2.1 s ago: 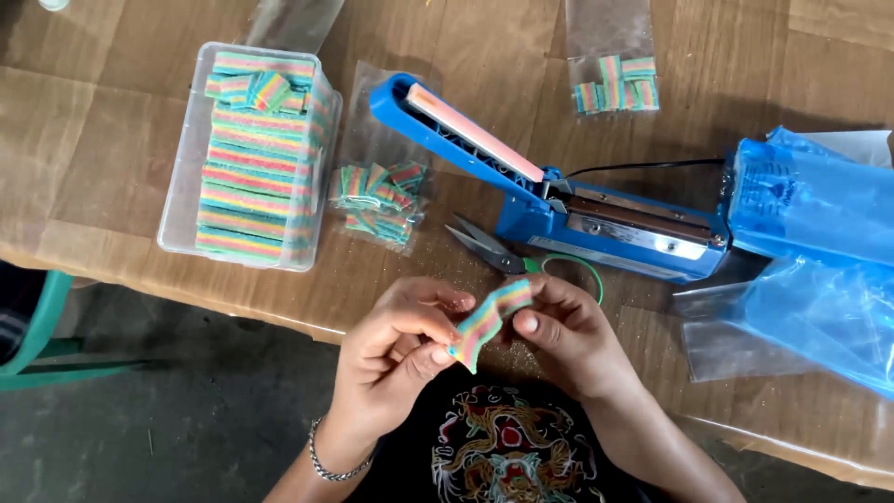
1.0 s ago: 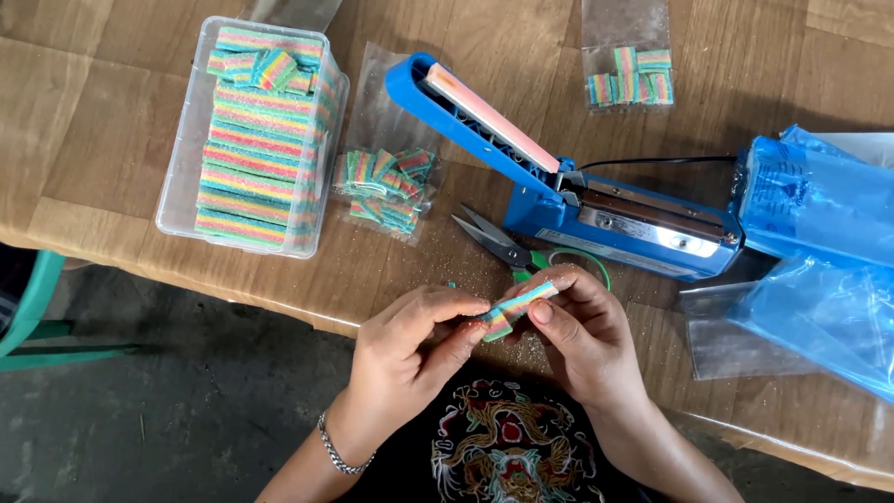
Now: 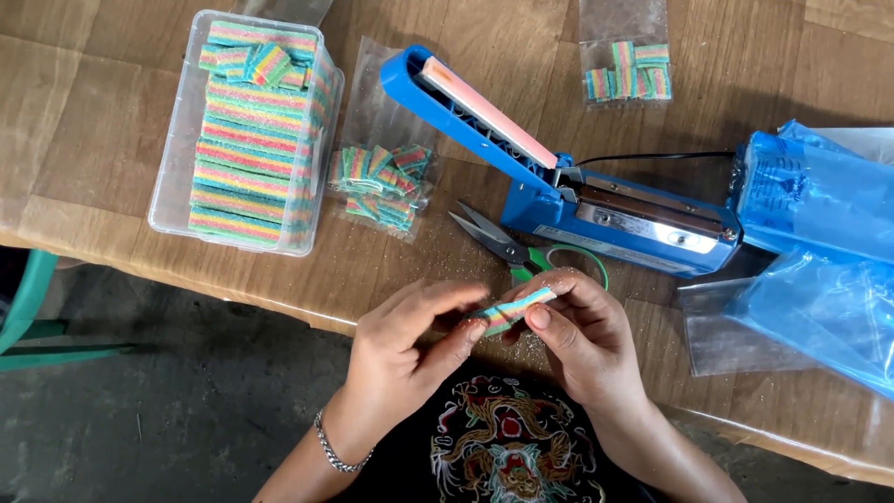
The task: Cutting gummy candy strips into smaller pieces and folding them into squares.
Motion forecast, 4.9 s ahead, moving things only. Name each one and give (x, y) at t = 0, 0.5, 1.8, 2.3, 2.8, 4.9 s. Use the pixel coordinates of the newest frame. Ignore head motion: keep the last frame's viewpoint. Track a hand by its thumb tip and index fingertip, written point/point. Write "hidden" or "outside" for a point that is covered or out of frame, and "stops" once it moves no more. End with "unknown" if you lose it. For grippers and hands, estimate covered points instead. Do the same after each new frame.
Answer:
rainbow gummy candy strip: (513, 309) (515, 319) (507, 319) (498, 321) (497, 315) (561, 350)
left hand: (480, 328)/(480, 293) (479, 337)/(484, 321) (501, 331)/(490, 299) (490, 332)/(490, 305) (488, 326)/(491, 298) outside
right hand: (533, 312)/(520, 304) (523, 323)/(522, 281) (514, 338)/(501, 304) (507, 340)/(504, 299) (508, 333)/(507, 307) (585, 354)/(569, 332)

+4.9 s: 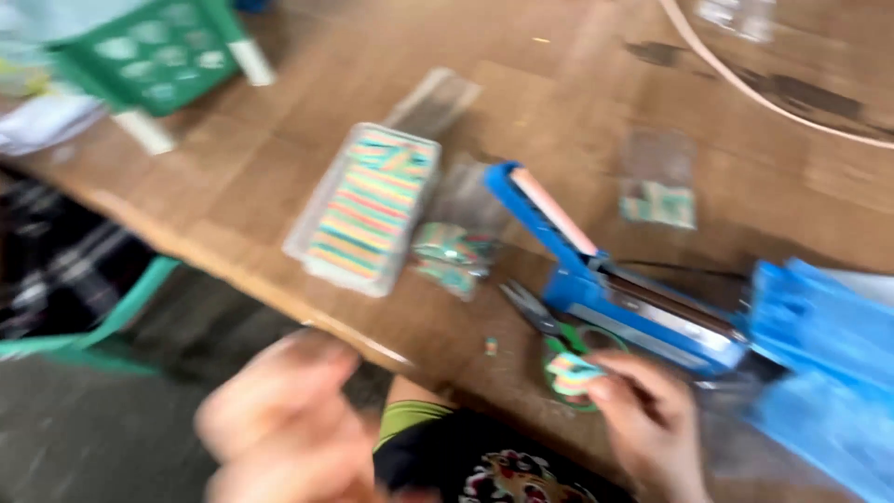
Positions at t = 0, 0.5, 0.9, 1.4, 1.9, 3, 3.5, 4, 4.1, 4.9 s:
rainbow gummy candy strip: (573, 373) (586, 372) (574, 357) (575, 364) (572, 357) (562, 362) (557, 360) (554, 357) (554, 356) (502, 318)
green-handled scissors: (553, 330) (553, 330) (553, 330) (553, 330) (553, 330) (553, 330) (553, 330) (553, 330) (553, 330) (591, 351)
left hand: (427, 435)/(351, 448) (588, 377)/(608, 342) (554, 353)/(586, 327) (561, 355)/(584, 329) (564, 383)/(570, 326) (561, 372)/(563, 344) (555, 366)/(559, 346) (552, 367)/(558, 339) (552, 366)/(558, 339) (493, 323)/(507, 316)
right hand: (591, 379)/(581, 362) (599, 368)/(585, 359) (587, 389)/(594, 349) (574, 404)/(593, 350) (579, 377)/(583, 352) (575, 374)/(573, 349) (562, 380)/(567, 349) (565, 370)/(566, 346) (563, 369)/(565, 347) (600, 391)/(620, 360)

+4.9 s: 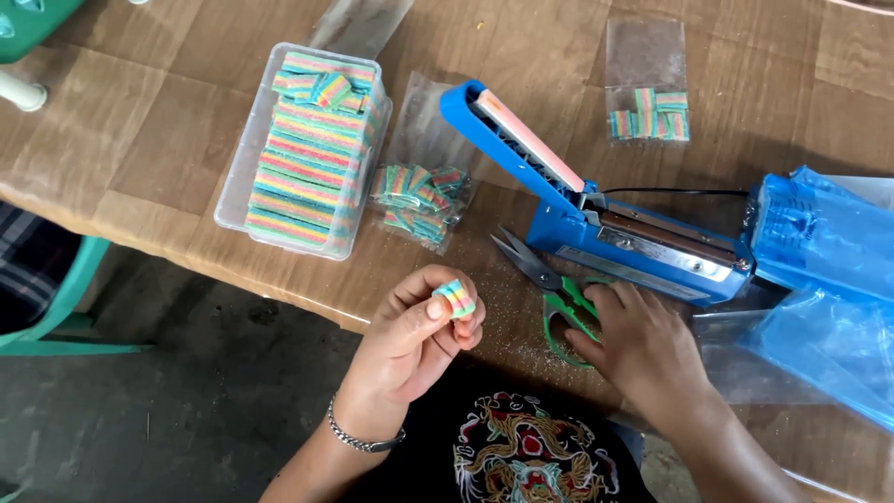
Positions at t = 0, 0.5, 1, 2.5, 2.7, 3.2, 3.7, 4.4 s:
rainbow gummy candy strip: (454, 299) (451, 280) (466, 286) (484, 305) (498, 310) (517, 325) (519, 301) (506, 312)
green-handled scissors: (557, 288) (595, 344) (559, 390) (554, 371) (601, 321) (583, 294) (603, 271) (609, 407)
left hand: (444, 307)/(460, 294) (441, 291)/(448, 270) (454, 295)/(469, 279) (480, 315)/(482, 298) (503, 322)/(498, 303) (513, 325)/(515, 316) (525, 321)/(521, 301) (504, 331)/(505, 320)
right hand: (572, 336)/(589, 300) (609, 396)/(576, 378) (592, 432)/(544, 434) (567, 412)/(556, 422) (566, 384)/(565, 354) (532, 337)/(539, 321) (537, 318)/(544, 301) (621, 437)/(599, 437)

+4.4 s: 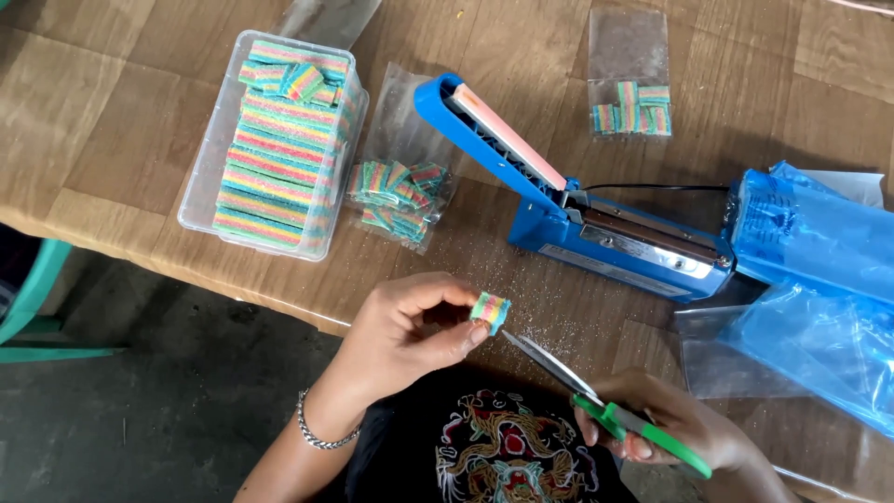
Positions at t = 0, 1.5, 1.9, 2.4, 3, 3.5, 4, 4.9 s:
rainbow gummy candy strip: (489, 312) (494, 325) (496, 332) (507, 348) (221, 113) (313, 79) (323, 81) (323, 81)
green-handled scissors: (594, 405) (588, 365) (593, 365) (596, 372) (609, 315) (614, 321) (622, 325) (597, 310)
left hand: (487, 331)/(488, 320) (489, 341)/(473, 335) (493, 346)/(472, 337) (503, 358)/(488, 349) (226, 135)/(211, 119) (305, 83)/(295, 78) (308, 61)/(289, 84) (263, 173)/(221, 160)
right hand: (606, 435)/(584, 434) (613, 402)/(602, 423) (623, 405)/(607, 424) (611, 410)/(605, 428) (595, 348)/(599, 353) (601, 352)/(593, 354) (609, 357)/(599, 364) (583, 354)/(602, 343)

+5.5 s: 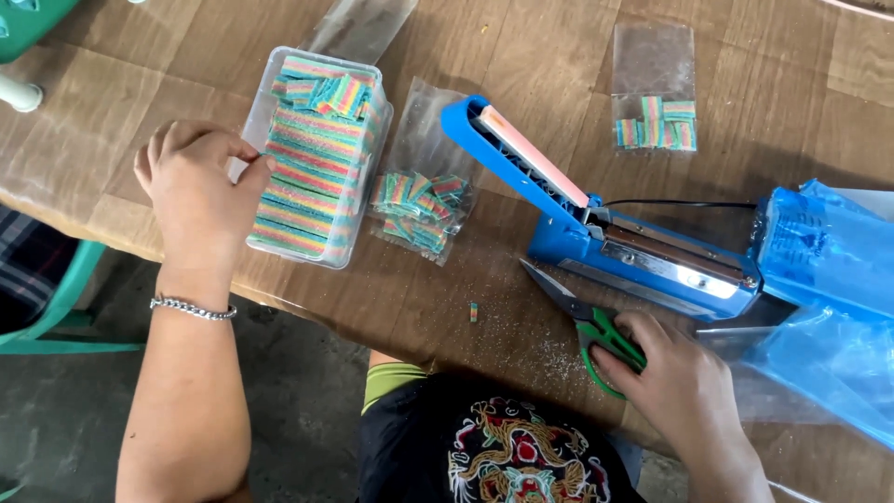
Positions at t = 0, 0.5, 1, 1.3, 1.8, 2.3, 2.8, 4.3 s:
rainbow gummy candy strip: hidden (248, 175) (536, 302) (553, 306) (549, 303) (547, 306) (535, 306) (529, 337)
left hand: (265, 166)/(251, 166) (245, 160)/(236, 174) (516, 363)/(517, 350) (528, 361)/(551, 353) (535, 330)/(534, 318) (528, 328)/(531, 294) (531, 337)/(518, 292) (529, 354)/(518, 331)
right hand: (602, 354)/(621, 332) (605, 370)/(615, 339) (555, 310)/(515, 294) (569, 311)/(540, 287) (563, 339)/(536, 341) (545, 339)/(524, 319) (537, 345)/(544, 328) (543, 355)/(544, 311)

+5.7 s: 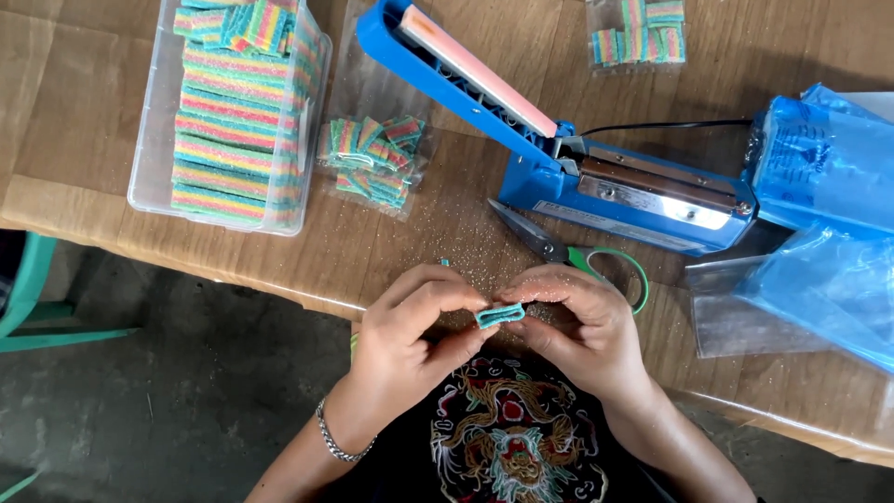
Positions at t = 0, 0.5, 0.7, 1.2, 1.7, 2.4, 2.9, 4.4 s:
rainbow gummy candy strip: (500, 316) (490, 306) (492, 301) (490, 294) (489, 291) (489, 288) (491, 298) (501, 301)
left hand: (487, 323)/(483, 303) (490, 317)/(494, 282) (485, 309)/(488, 282) (484, 306)/(485, 281) (491, 305)/(485, 280) (477, 288)/(481, 281) (489, 309)/(487, 285) (495, 312)/(485, 286)
right hand: (509, 320)/(506, 299) (500, 306)/(500, 294) (501, 301)/(504, 287) (489, 312)/(473, 270) (493, 312)/(484, 282) (494, 328)/(490, 261) (502, 310)/(500, 283) (509, 311)/(519, 296)

